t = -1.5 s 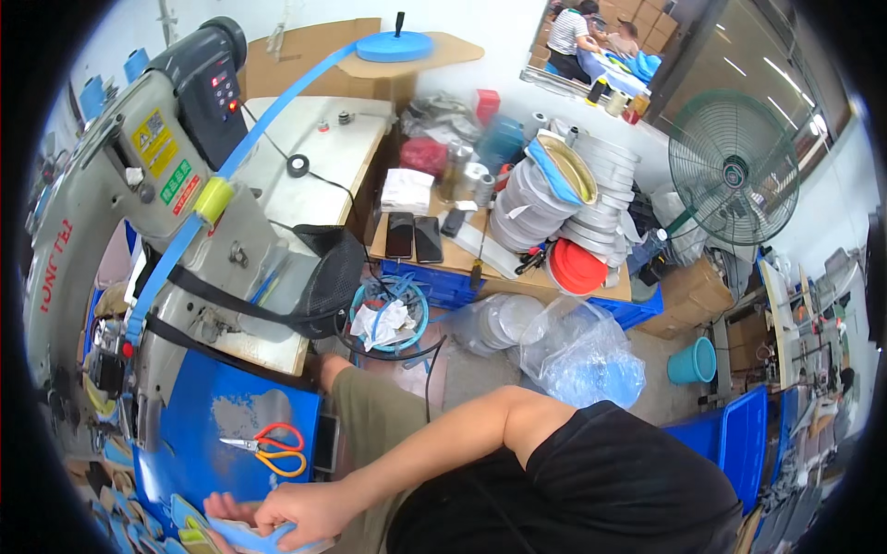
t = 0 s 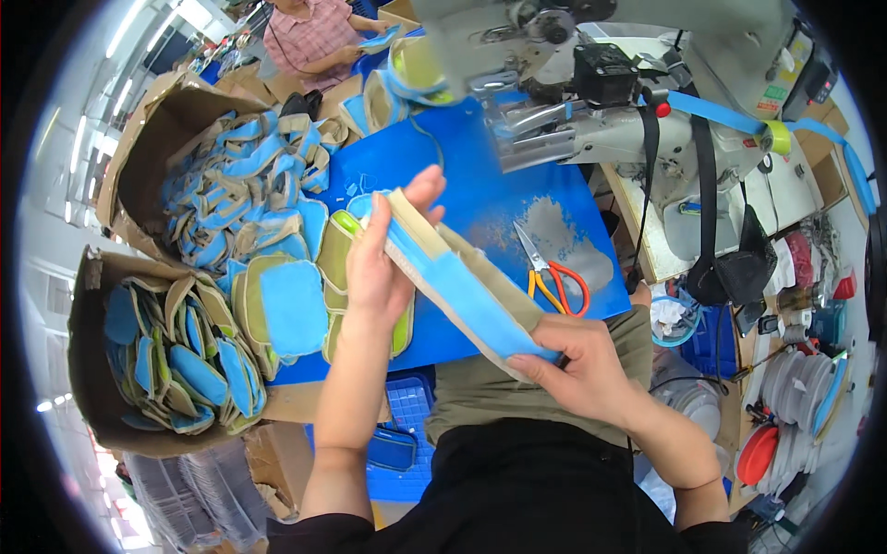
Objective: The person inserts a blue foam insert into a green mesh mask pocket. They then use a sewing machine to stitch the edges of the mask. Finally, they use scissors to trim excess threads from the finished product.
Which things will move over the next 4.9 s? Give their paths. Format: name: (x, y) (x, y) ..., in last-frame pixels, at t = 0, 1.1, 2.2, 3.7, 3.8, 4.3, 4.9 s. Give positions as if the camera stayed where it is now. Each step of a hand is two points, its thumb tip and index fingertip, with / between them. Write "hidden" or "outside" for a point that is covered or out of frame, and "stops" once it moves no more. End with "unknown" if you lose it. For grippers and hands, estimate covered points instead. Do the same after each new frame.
blue and beige fabric loop: (462, 291) (443, 308) (487, 314) (495, 280) (499, 290) (469, 309) (475, 337)
green mesh pocket panel with blue back: hidden (332, 249) (358, 258) (493, 250) (500, 256) (506, 263) (487, 261)
left hand: (371, 194)/(433, 180) (388, 264)/(418, 247) (324, 271)/(315, 265) (442, 270)/(427, 240) (454, 275)/(440, 250) (468, 290)/(457, 275) (472, 321)/(477, 300)
right hand: (515, 362)/(525, 355) (507, 376)/(510, 362) (509, 329)/(507, 319) (542, 310)/(549, 296) (550, 327)/(554, 317) (528, 295)/(516, 273) (525, 304)/(511, 284)

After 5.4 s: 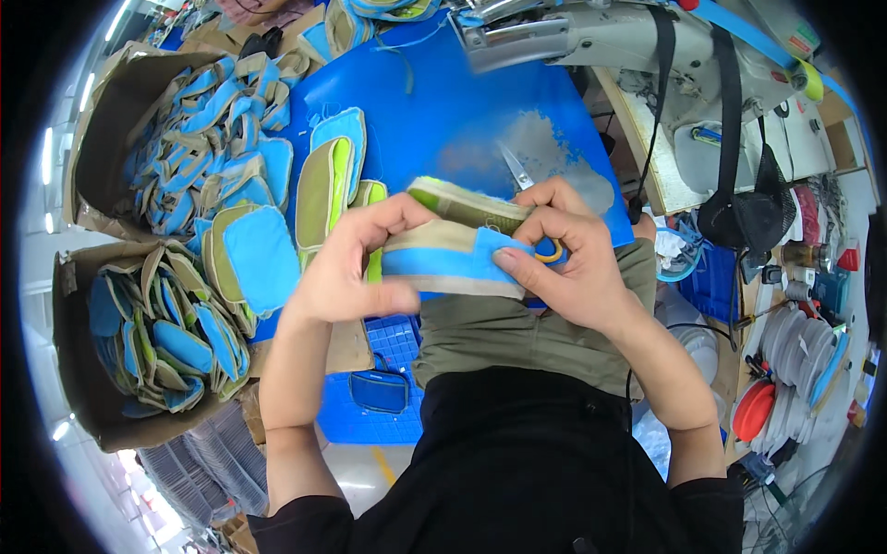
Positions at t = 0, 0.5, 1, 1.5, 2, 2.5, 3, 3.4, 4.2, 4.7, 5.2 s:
blue and beige fabric loop: (455, 262) (463, 257) (470, 258) (501, 257) (499, 262) (494, 262) (490, 264) (499, 264) (495, 323) stops
green mesh pocket panel with blue back: (468, 206) (470, 213) (473, 218) (465, 200) (466, 214) (450, 196) (451, 207) (445, 214) (482, 301) stops
left hand: (434, 297)/(437, 239) (438, 242)/(429, 235) (444, 249)/(434, 245) (438, 248)/(427, 260) (434, 252)/(424, 261) (439, 268)/(419, 281) (441, 272)/(418, 287) (445, 276)/(430, 274) (498, 214)/(483, 213) (496, 220)/(489, 219) (488, 234)/(504, 219)
right hand: (502, 263)/(520, 253) (511, 261)/(529, 244) (506, 258)/(525, 241) (511, 251)/(537, 240) (505, 260)/(537, 242) (507, 261)/(538, 251) (509, 259)/(540, 247) (511, 251)/(511, 222) (546, 221)/(502, 217) (546, 227)/(505, 223) (543, 230)/(508, 227)

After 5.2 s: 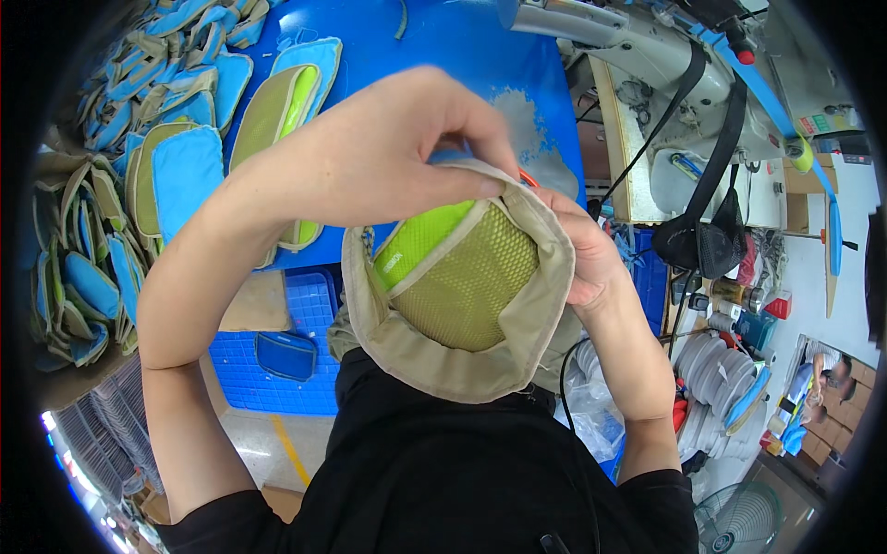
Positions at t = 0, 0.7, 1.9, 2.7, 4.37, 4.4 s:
blue and beige fabric loop: (460, 298) (461, 233) (463, 190) (492, 223) stops
green mesh pocket panel with blue back: (455, 273) (454, 175) (470, 140) (478, 170) (435, 154) (435, 154)
left hand: (477, 196)/(496, 184) (449, 193)/(419, 162) (417, 191)/(431, 174) (430, 201)/(449, 194) (446, 225)/(434, 225) (445, 226)/(432, 226)
right hand: (527, 206)/(488, 195) (501, 211)/(506, 207) (476, 225)/(504, 177) (502, 230)/(515, 210) (504, 216)/(523, 209) (504, 216)/(522, 210)

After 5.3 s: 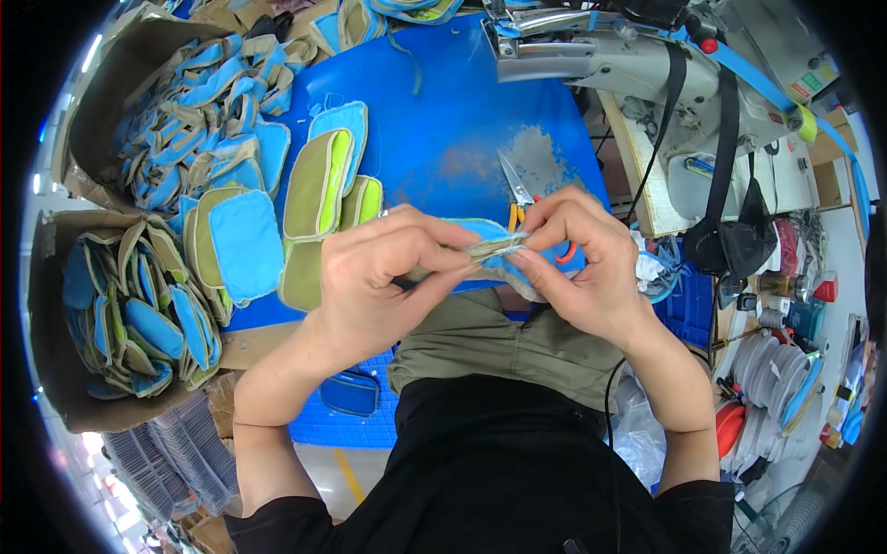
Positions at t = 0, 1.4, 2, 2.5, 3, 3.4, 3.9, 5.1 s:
blue and beige fabric loop: (502, 269) (506, 268) (499, 271) (498, 274) (504, 286) (478, 301) (468, 362) (443, 276)
green mesh pocket panel with blue back: (474, 234) (471, 228) (464, 235) (428, 219) (437, 228) (467, 258) (437, 307) (396, 201)
left hand: (468, 270)/(454, 266) (461, 266)/(472, 261) (455, 277)/(465, 268) (457, 285)/(461, 276) (462, 286)/(462, 278) (450, 285)/(449, 279) (457, 324)/(457, 294) (426, 221)/(420, 214)
right hand: (517, 256)/(535, 248) (521, 247)/(538, 242) (514, 248)/(532, 242) (514, 254)/(532, 246) (514, 258)/(507, 239) (511, 276)/(512, 262) (507, 331)/(515, 315) (476, 251)/(482, 242)

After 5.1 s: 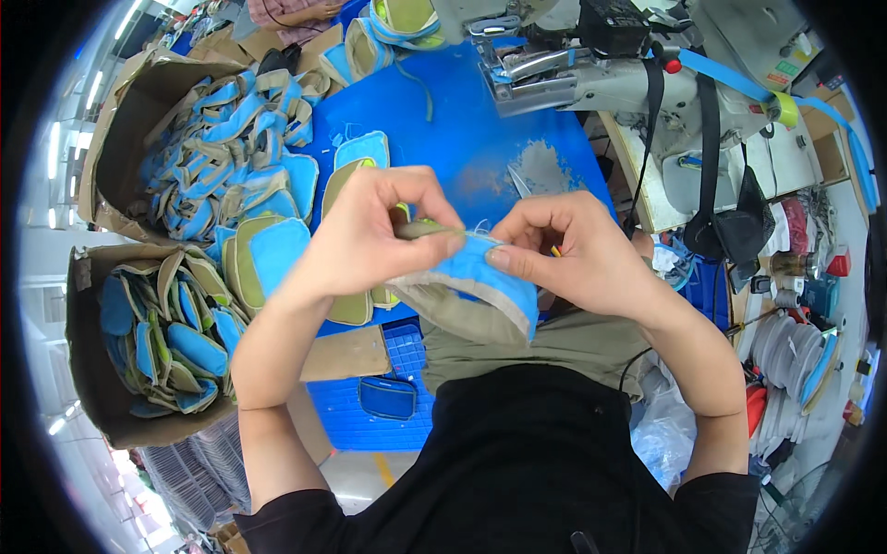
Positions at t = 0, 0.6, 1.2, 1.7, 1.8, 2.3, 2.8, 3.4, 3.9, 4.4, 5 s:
blue and beige fabric loop: (468, 287) (458, 194) (449, 144) (466, 142) (462, 145) (478, 157) (508, 161) (467, 154) (489, 137) (476, 132) (487, 130)
green mesh pocket panel with blue back: (427, 230) (478, 209) (497, 162) (507, 164) (506, 166) (516, 156) (546, 153) (501, 125) (522, 151) (507, 115) (530, 147)
left hand: (452, 244)/(446, 239) (470, 131)/(477, 128) (443, 41)/(459, 24) (461, 5)/outside (462, 20)/(470, 7) (479, 201)/(492, 187) (476, 142)/(475, 105) (467, 128)/(470, 101) (502, 167)/(523, 139) (493, 123)/(500, 100) (523, 140)/(530, 118)
right hand: (493, 265)/(498, 257) (504, 160)/(499, 169) (503, 102)/(489, 115) (503, 96)/(492, 112) (502, 95)/(490, 110) (522, 148)/(510, 147) (520, 245)/(517, 248) (494, 149)/(507, 133) (507, 165)/(511, 156) (494, 124)/(507, 105) (497, 139)/(511, 127)

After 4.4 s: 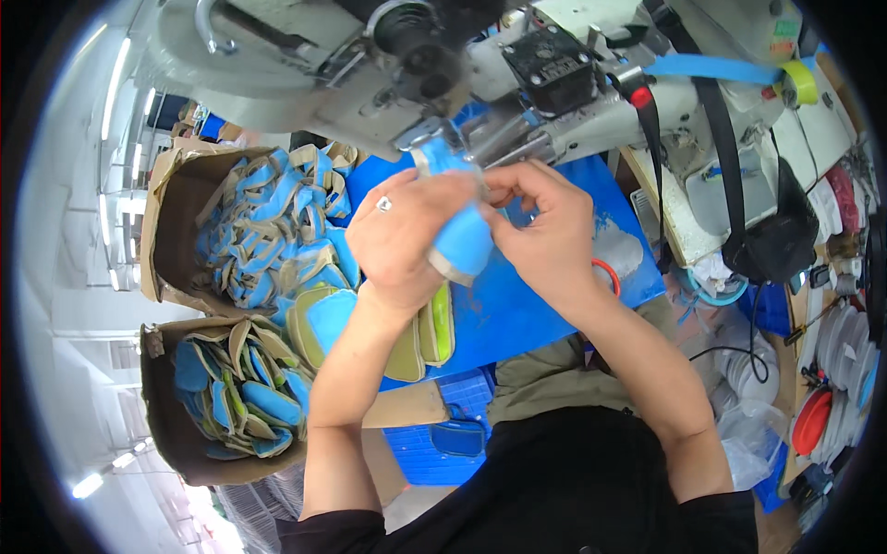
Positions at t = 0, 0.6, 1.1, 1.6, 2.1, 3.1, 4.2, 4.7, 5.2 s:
blue and beige fabric loop: (457, 222) (469, 215) (442, 228) (465, 216) (473, 225) (465, 236) (460, 199) (442, 189) (455, 203)
green mesh pocket panel with blue back: (485, 194) (517, 221) (471, 199) (500, 237) (528, 274) (514, 249) hidden (481, 188) hidden
left hand: (471, 208)/(467, 188) (501, 222)/(499, 202) (449, 210)/(439, 185) (478, 233)/(484, 218) (477, 225)/(488, 206) (499, 291)/(499, 267) (463, 213)/(476, 189) (437, 187)/(448, 175) (474, 198)/(469, 182)
right hand: (479, 203)/(486, 180) (490, 213)/(499, 200) (477, 202)/(489, 188) (485, 211)/(491, 195) (492, 210)/(486, 188) (519, 295)/(522, 278) (484, 202)/(484, 182) (481, 210)/(493, 195) (479, 211)/(492, 197)

